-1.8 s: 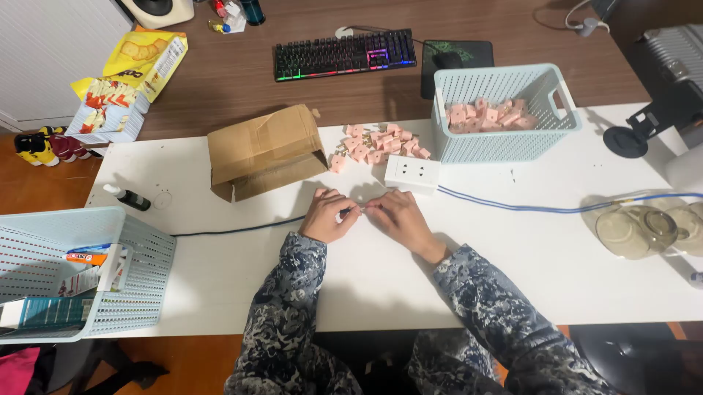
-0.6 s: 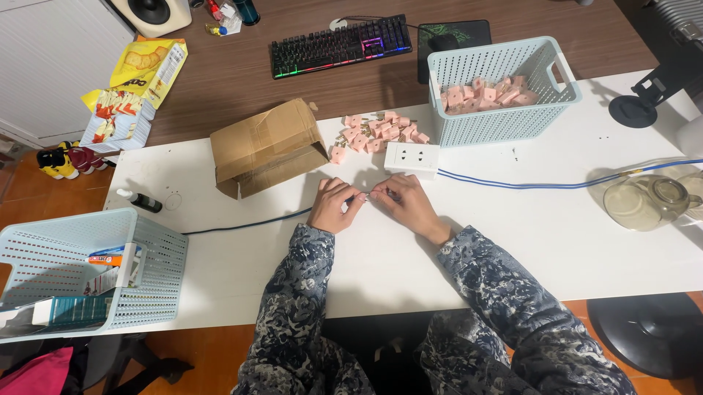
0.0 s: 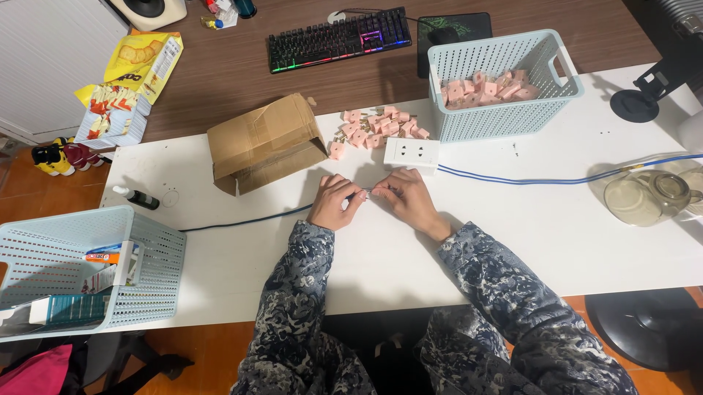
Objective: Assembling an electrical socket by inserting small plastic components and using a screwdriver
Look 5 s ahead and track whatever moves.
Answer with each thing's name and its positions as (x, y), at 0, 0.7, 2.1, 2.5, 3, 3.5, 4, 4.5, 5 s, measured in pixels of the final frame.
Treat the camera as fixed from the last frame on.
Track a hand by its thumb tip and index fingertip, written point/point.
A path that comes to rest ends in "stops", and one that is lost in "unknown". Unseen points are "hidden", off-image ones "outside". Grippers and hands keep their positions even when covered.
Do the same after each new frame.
clear-handled screwdriver: hidden hidden hidden (373, 186) (381, 167) (386, 157) (408, 158) (407, 166) (405, 168)
pink two-pin plug: (337, 150) (337, 150) (337, 150) (337, 150) (337, 150) (359, 167) (366, 189) (371, 194) (374, 197)
left hand: (364, 194)/(360, 200) (362, 191)/(358, 197) (360, 190)/(356, 196) (339, 188)/(337, 191) (342, 180)/(337, 166) (363, 181)/(363, 163) (375, 204)/(368, 176) (374, 206)/(374, 187) (379, 210)/(378, 192)
right hand: (372, 191)/(375, 191) (371, 190)/(374, 188) (372, 186)/(373, 186) (392, 189)/(396, 175) (398, 177)/(403, 171) (403, 169)/(407, 163) (409, 158)/(413, 147) (414, 162)/(425, 132) (405, 165)/(413, 140)

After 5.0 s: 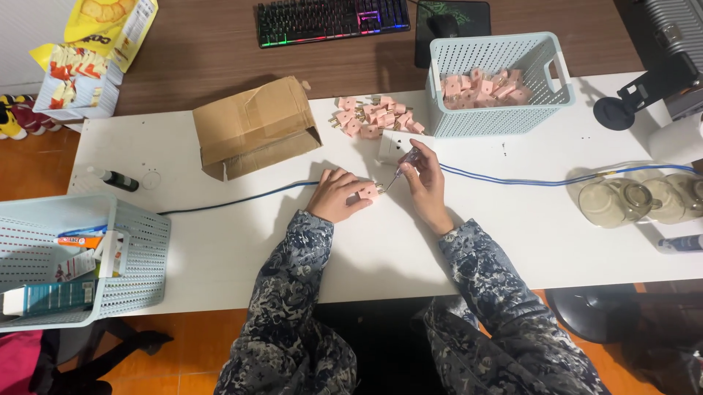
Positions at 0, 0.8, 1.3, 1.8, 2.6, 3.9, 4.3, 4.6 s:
clear-handled screwdriver: (402, 167) (397, 168) (398, 175) (391, 177) (394, 179) (367, 194) (364, 199) (372, 199)
left hand: (372, 204)/(372, 185) (371, 205)/(372, 188) (375, 207)/(377, 189) (374, 203)/(373, 189) (379, 208)/(374, 191) (373, 214)/(366, 203) stops
right hand: (402, 164)/(412, 139) (405, 164)/(410, 138) (399, 175)/(412, 153) (395, 179)/(402, 159) (395, 181)/(400, 163) (362, 198)/(361, 179) (365, 195)/(358, 191) (361, 200)/(359, 186)

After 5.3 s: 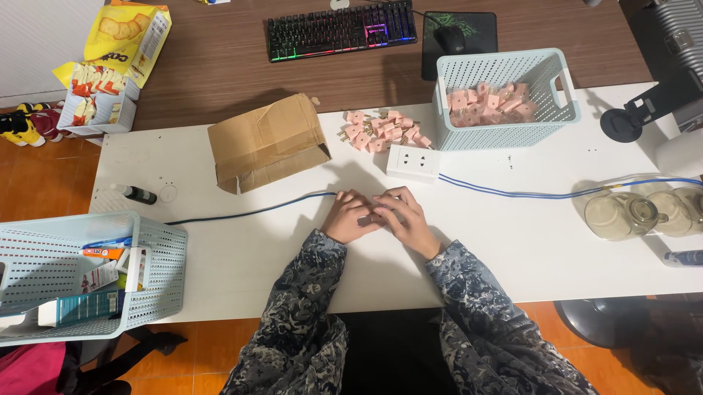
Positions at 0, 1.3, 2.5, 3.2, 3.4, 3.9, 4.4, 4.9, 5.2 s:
clear-handled screwdriver: (379, 208) (377, 210) (379, 210) (378, 211) (382, 206) (380, 209) (377, 210) (376, 209) (401, 195)
right hand: (380, 209)/(376, 197) (378, 211)/(375, 197) (380, 210)/(377, 197) (380, 211)/(376, 198) (384, 209)/(380, 194) (382, 211)/(379, 197) (379, 211)/(376, 198) (375, 212)/(373, 197) (403, 195)/(409, 175)

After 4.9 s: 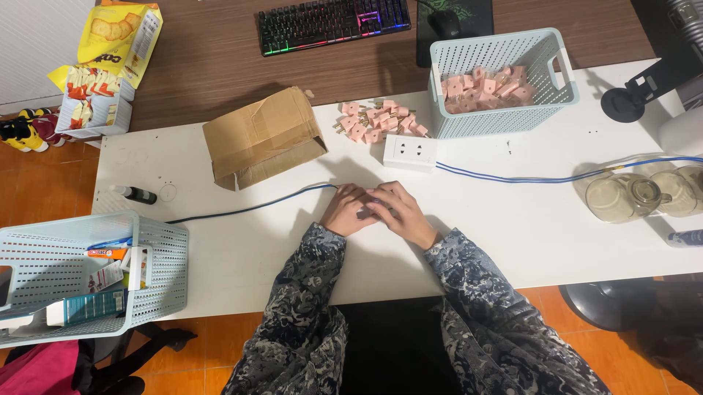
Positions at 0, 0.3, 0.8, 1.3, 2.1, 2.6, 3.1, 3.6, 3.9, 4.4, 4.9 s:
clear-handled screwdriver: (372, 201) (397, 185) (404, 191) (411, 196) (392, 187) (403, 191) (401, 196) (406, 194) (426, 186) (414, 177) (402, 177)
pink two-pin plug: hidden (380, 203) (375, 200) (346, 182) (339, 180) (369, 201) (374, 208) (374, 204) (373, 208) (373, 208) (379, 207)
left hand: (382, 216)/(374, 202) (383, 212)/(376, 202) (370, 194)/(375, 185) (336, 176)/(342, 166) (328, 174)/(333, 165) (366, 194)/(365, 185) (371, 202)/(372, 191) (369, 215)/(370, 193) (377, 216)/(371, 187) (379, 217)/(374, 202) (382, 215)/(378, 203)
right hand: (372, 204)/(369, 188) (399, 185)/(405, 165) (406, 180)/(401, 163) (381, 211)/(381, 207) (363, 202)/(360, 197) (365, 211)/(367, 194) (371, 218)/(375, 203) (374, 215)/(376, 198) (392, 197)/(398, 183) (402, 193)/(396, 183) (397, 180)/(403, 159)

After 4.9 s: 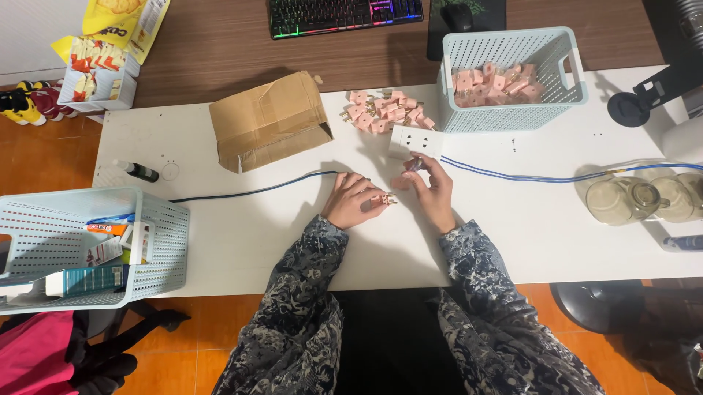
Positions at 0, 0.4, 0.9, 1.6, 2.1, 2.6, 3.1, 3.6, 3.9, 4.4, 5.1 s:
blue cable with stripped end: (257, 191) (257, 191) (257, 191) (257, 191) (257, 191) (257, 191) (257, 191) (259, 190) (245, 193) (244, 197) (256, 198)
clear-handled screwdriver: (410, 170) (401, 177) (399, 177) (396, 180) (392, 186) (392, 189) (430, 158) (410, 160) (401, 161) (399, 161) (406, 163)
left hand: (386, 207)/(382, 195) (386, 206)/(383, 194) (386, 204)/(383, 193) (387, 203)/(382, 192) (385, 205)/(378, 194) (385, 206)/(380, 195) (384, 187)/(382, 175) (379, 185)/(376, 166) (333, 173)/(331, 164) (346, 179)/(341, 182) (364, 187)/(357, 191)
right hand: (404, 173)/(412, 152) (394, 183)/(402, 162) (393, 180)/(402, 159) (391, 186)/(396, 164) (388, 190)/(388, 171) (386, 194)/(387, 176) (429, 160)/(445, 153) (415, 167)/(419, 160) (412, 168)/(412, 163) (409, 170)/(410, 165) (382, 210)/(388, 193)

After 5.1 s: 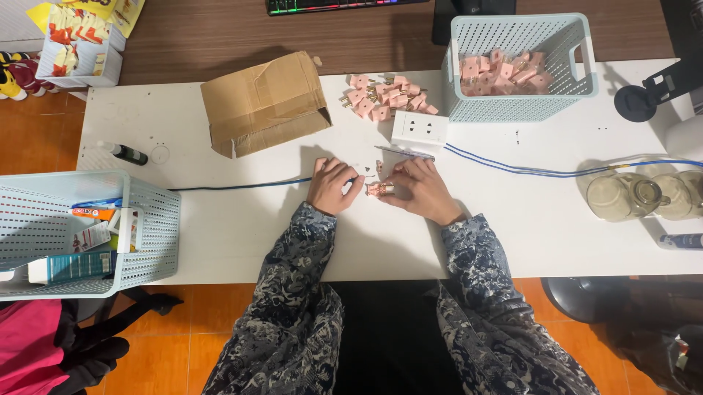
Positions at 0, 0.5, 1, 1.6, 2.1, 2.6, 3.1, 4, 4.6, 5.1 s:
left hand: (364, 178)/(356, 181) (373, 187)/(364, 191) (375, 189)/(366, 192) (375, 189)/(366, 192) (374, 188)/(366, 191) (374, 188)/(366, 191) (374, 189)/(367, 192) (374, 187)/(366, 190) (382, 195)/(378, 177) (382, 201)/(373, 180)
right hand: (381, 202)/(388, 183) (380, 187)/(382, 183) (382, 190)/(385, 186) (383, 190)/(384, 188) (384, 189)/(387, 183) (384, 190)/(386, 187) (384, 188)/(386, 187) (386, 188)/(387, 186) (396, 183)/(399, 178) (403, 170)/(406, 164)

